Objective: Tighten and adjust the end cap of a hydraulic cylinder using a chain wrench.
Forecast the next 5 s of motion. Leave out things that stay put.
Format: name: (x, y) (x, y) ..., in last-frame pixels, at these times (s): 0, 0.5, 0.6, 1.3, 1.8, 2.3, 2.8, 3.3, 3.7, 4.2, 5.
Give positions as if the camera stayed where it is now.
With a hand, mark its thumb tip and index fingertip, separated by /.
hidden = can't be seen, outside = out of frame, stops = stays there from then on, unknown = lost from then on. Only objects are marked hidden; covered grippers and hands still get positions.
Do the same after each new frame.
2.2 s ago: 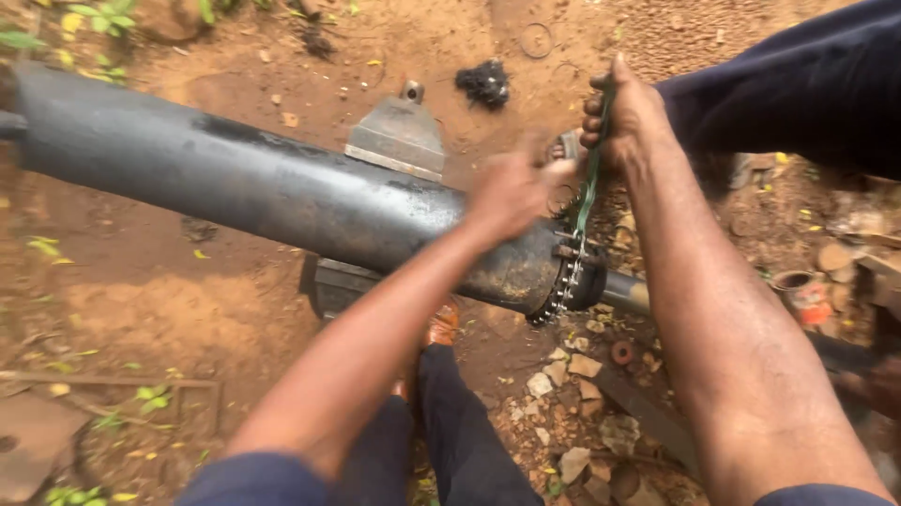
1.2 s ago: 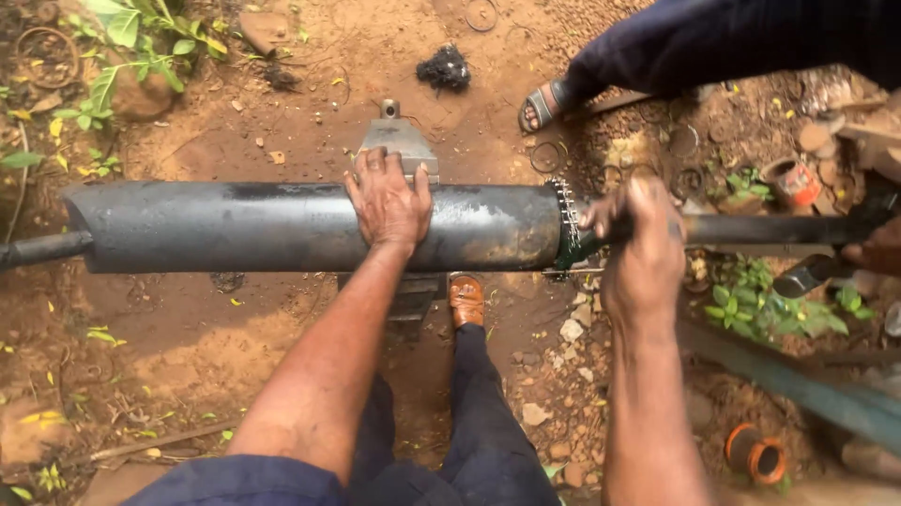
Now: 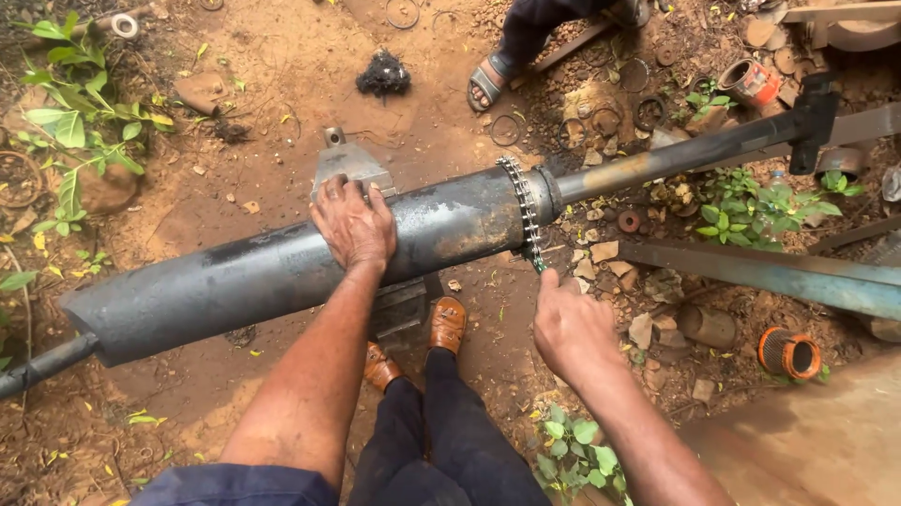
green-handled chain wrench: (536, 260) (544, 267) (544, 267) (552, 258) (541, 275) (547, 276) (543, 275) (545, 274) (547, 273) (544, 268) (540, 268)
left hand: (378, 187)/(363, 186) (381, 190)/(366, 190) (381, 192)/(365, 192) (388, 187)/(371, 185) (361, 199)/(337, 184) (194, 238)/(174, 254) (200, 255)/(189, 266) (198, 247)/(186, 262) (195, 248)/(186, 259) (187, 241)/(173, 261) (184, 247)/(166, 260)
right hand: (558, 291)/(556, 311) (561, 299)/(564, 313) (560, 297)/(561, 317) (570, 282)/(557, 308) (564, 316)/(564, 305) (569, 322)/(572, 322) (569, 328)/(567, 331) (567, 319)/(568, 327) (573, 325)/(568, 328) (572, 316)/(568, 325) (567, 315)/(565, 318)

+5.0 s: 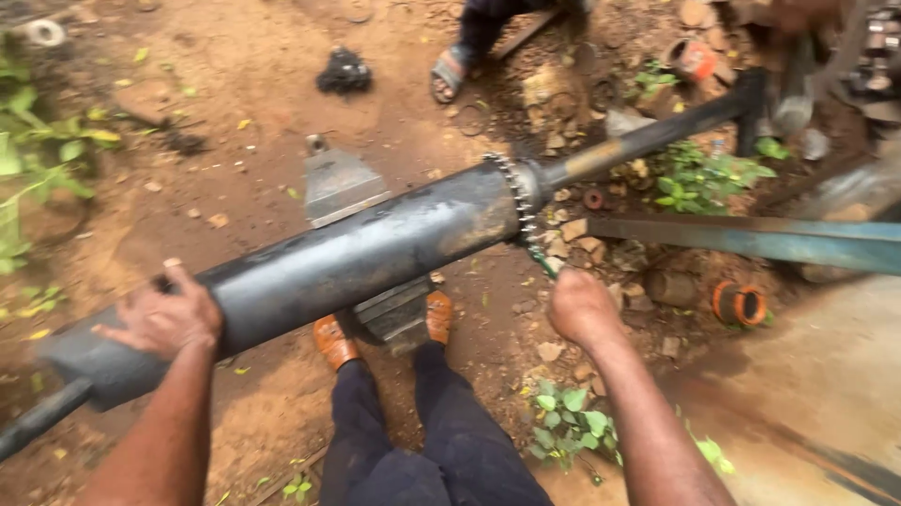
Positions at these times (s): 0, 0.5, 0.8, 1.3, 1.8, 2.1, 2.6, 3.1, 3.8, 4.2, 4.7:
left hand: (171, 271)/(151, 287) (176, 269)/(161, 291) (177, 269)/(164, 292) (180, 269)/(169, 290) (182, 268)/(173, 290) (182, 268)/(173, 288) (171, 271)/(157, 290) stops

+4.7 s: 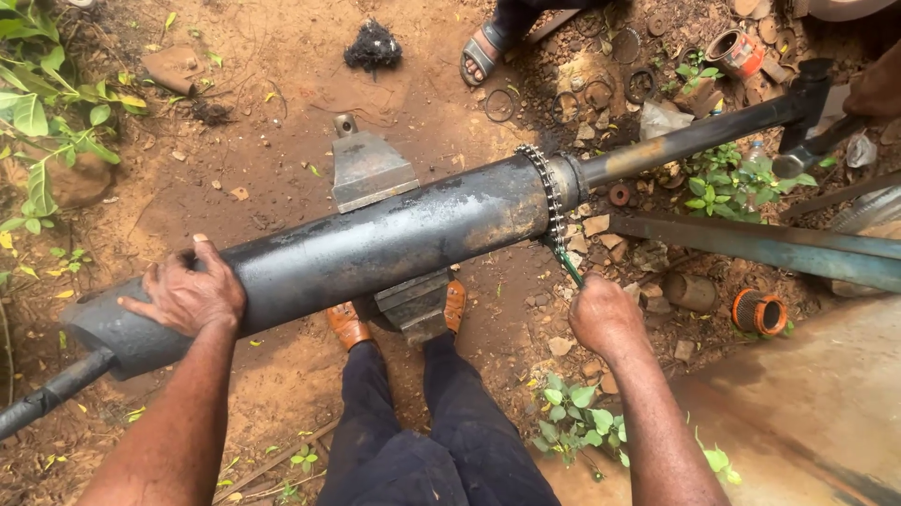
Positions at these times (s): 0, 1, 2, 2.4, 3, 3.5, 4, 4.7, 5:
green-handled chain wrench: (563, 256) (558, 254) (557, 254) (558, 257) (556, 253) (557, 254) (559, 257) (542, 261) (544, 260)
left hand: (200, 237)/(184, 257) (198, 237)/(188, 258) (193, 239)/(183, 260) (194, 236)/(176, 259) (194, 241)/(179, 260) (192, 241)/(174, 254) (192, 239)/(176, 253) (190, 233)/(175, 254) (180, 229)/(170, 250)
right hand: (589, 301)/(587, 293) (584, 299)/(584, 292) (582, 301)/(582, 294) (583, 301)/(581, 293) (582, 299)/(581, 292) (582, 301)/(581, 300) (582, 302)/(580, 300) (560, 312)/(566, 300) (563, 305)/(568, 293)

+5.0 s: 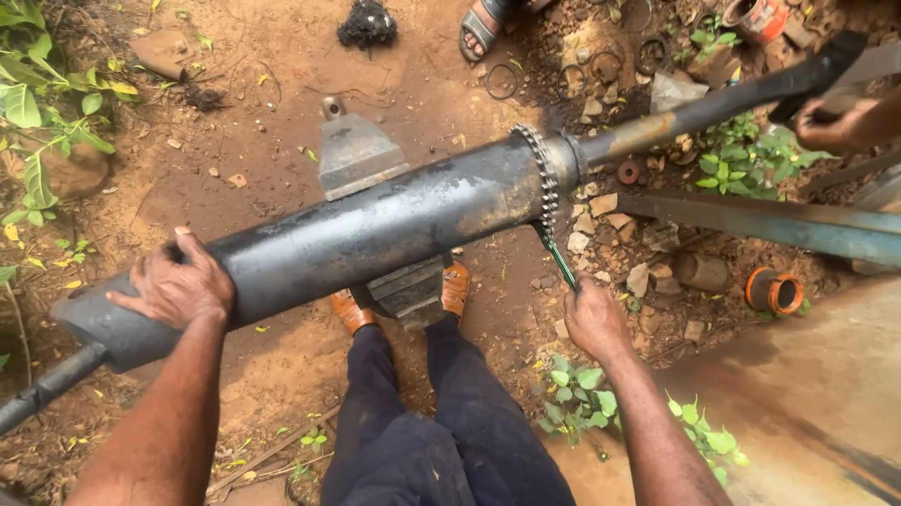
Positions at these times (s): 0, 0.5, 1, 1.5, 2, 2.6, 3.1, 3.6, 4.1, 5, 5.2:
green-handled chain wrench: (550, 245) (543, 239) (580, 239) (596, 220) (590, 201) (547, 214) (564, 210) (576, 206) (573, 207) (569, 203) (565, 204)
left hand: (182, 230)/(176, 251) (499, 221)/(463, 146) (551, 183)/(506, 130) (553, 221)/(576, 173) (608, 226)/(595, 214) (609, 227)/(595, 220) (604, 213)/(593, 211) (625, 200)/(611, 194) (630, 207)/(618, 204) (626, 202)/(616, 197) (627, 200)/(614, 195)
right hand: (570, 291)/(576, 278) (574, 291)/(569, 287) (609, 268)/(607, 281) (631, 230)/(628, 238) (603, 253)/(594, 239) (544, 231)/(549, 220) (561, 237)/(566, 227) (560, 241)/(557, 236) (555, 238)/(551, 223) (550, 236)/(548, 222) (546, 237)/(544, 226)

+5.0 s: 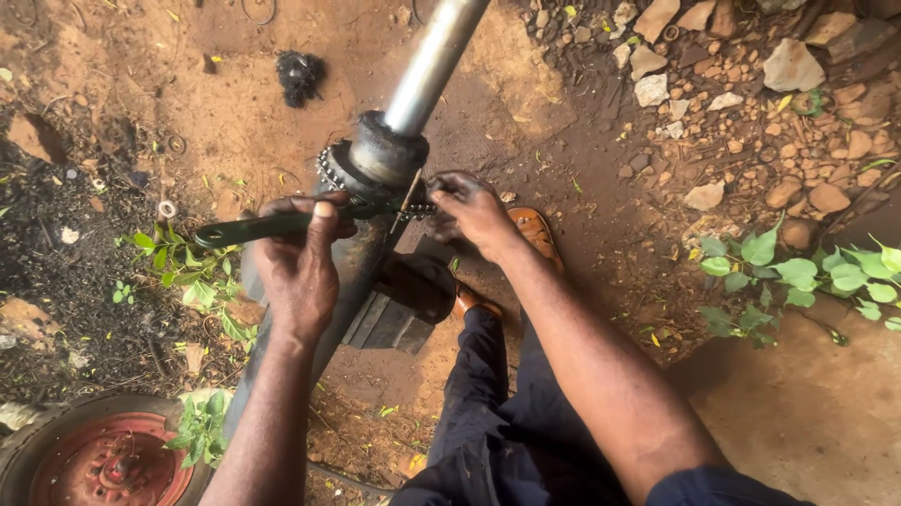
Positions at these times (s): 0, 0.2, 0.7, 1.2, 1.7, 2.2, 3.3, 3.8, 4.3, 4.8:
green-handled chain wrench: (355, 208) (355, 212) (344, 207) (348, 203) (358, 202) (341, 205) (344, 214) (351, 224) (348, 229) (355, 228)
left hand: (324, 207)/(317, 210) (318, 209)/(314, 211) (297, 189)/(297, 194) (302, 194)/(298, 196) (288, 201)/(282, 201) (279, 199)/(273, 197) (284, 203)/(268, 196) (356, 204)/(326, 188) (371, 253)/(324, 186) (325, 180)/(325, 180)
right hand: (438, 197)/(431, 183) (440, 199)/(433, 187) (436, 200)/(428, 194) (435, 195)/(430, 185) (439, 192)/(432, 182) (434, 193)/(426, 186) (422, 184)/(419, 186) (422, 186)/(414, 186) (424, 193)/(420, 192) (427, 195)/(416, 195)

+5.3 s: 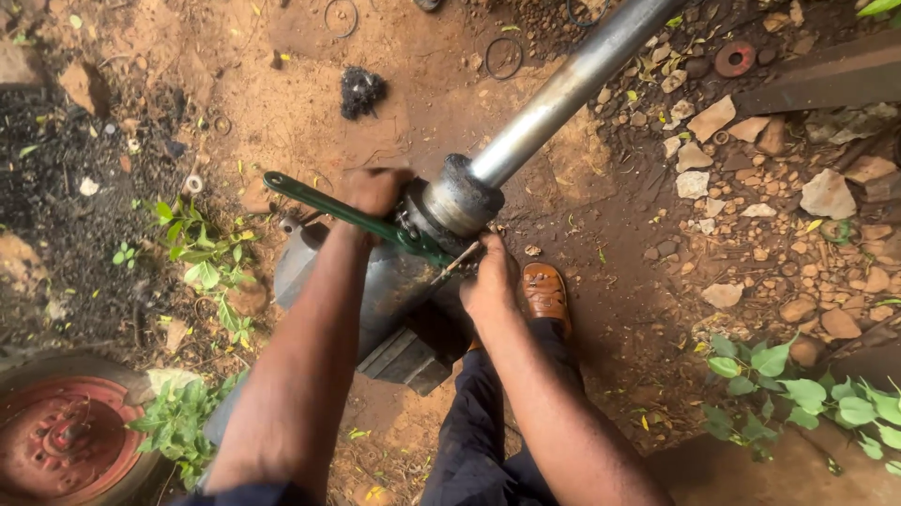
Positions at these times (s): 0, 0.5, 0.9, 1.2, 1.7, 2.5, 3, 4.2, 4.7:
green-handled chain wrench: (394, 233) (389, 238) (393, 237) (398, 236) (393, 246) (406, 222) (411, 222) (396, 239) (407, 245)
left hand: (409, 172)/(415, 181) (415, 178)/(420, 179) (414, 174)/(416, 179) (410, 171)/(415, 169) (385, 176)/(381, 153) (412, 202)/(401, 194) (429, 208)/(402, 185) (417, 223)/(389, 187) (427, 224)/(401, 181)
right hand: (489, 232)/(480, 228) (483, 231)/(474, 227) (480, 218)/(476, 213) (482, 216)/(473, 217) (483, 221)/(474, 215) (486, 218)/(476, 212) (486, 219)/(476, 214) (479, 221)/(457, 215) (479, 219)/(456, 218)

